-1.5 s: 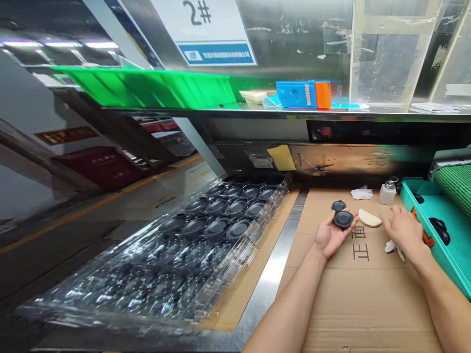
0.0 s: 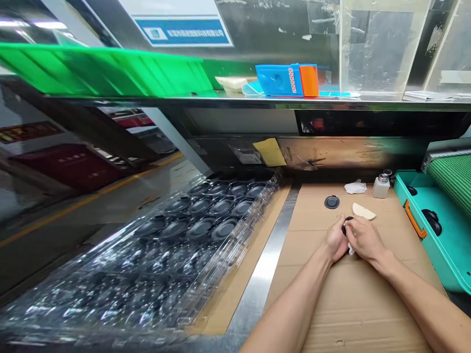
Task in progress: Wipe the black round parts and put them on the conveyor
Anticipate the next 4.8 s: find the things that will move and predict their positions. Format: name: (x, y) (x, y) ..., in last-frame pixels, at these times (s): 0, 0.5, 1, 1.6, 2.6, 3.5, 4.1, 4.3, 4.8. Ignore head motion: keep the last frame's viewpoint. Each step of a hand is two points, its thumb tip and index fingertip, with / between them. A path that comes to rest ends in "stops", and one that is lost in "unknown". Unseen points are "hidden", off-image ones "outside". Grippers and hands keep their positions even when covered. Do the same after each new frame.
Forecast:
black round plastic part: (347, 225) (347, 225) (343, 223) (340, 219) (348, 226) (344, 221) (340, 221) (340, 221) (340, 217)
white wiping cloth: (351, 248) (352, 251) (378, 211) (379, 212) (352, 218) (341, 228) hidden hidden hidden
left hand: (347, 213)/(357, 220) (348, 215)/(359, 220) (337, 212)/(348, 211) (334, 210)/(347, 209) (341, 212)/(354, 214) (340, 212)/(351, 214) (332, 211)/(344, 208) (335, 213)/(345, 208) (350, 222)/(334, 201)
right hand: (349, 227)/(347, 232) (349, 228)/(348, 235) (380, 197)/(378, 198) (376, 199)/(375, 202) (352, 224)/(350, 228) (348, 227)/(345, 231) (370, 210)/(368, 213) (369, 211)/(367, 213) (365, 213)/(364, 215)

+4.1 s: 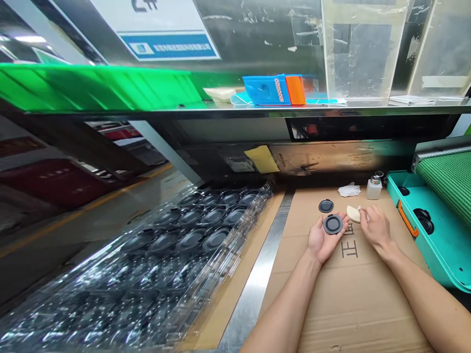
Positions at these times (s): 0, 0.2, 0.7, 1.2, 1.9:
black round plastic part: (333, 225) (333, 225) (331, 221) (331, 222) (323, 221)
left hand: (324, 215)/(337, 212) (327, 217)/(337, 211) (342, 225)/(325, 205) (342, 227)/(323, 204) (317, 214)/(327, 209)
right hand: (362, 212)/(361, 215) (361, 213)/(360, 216) (357, 215)/(356, 217) (357, 217)/(355, 217) (349, 221)/(351, 222)

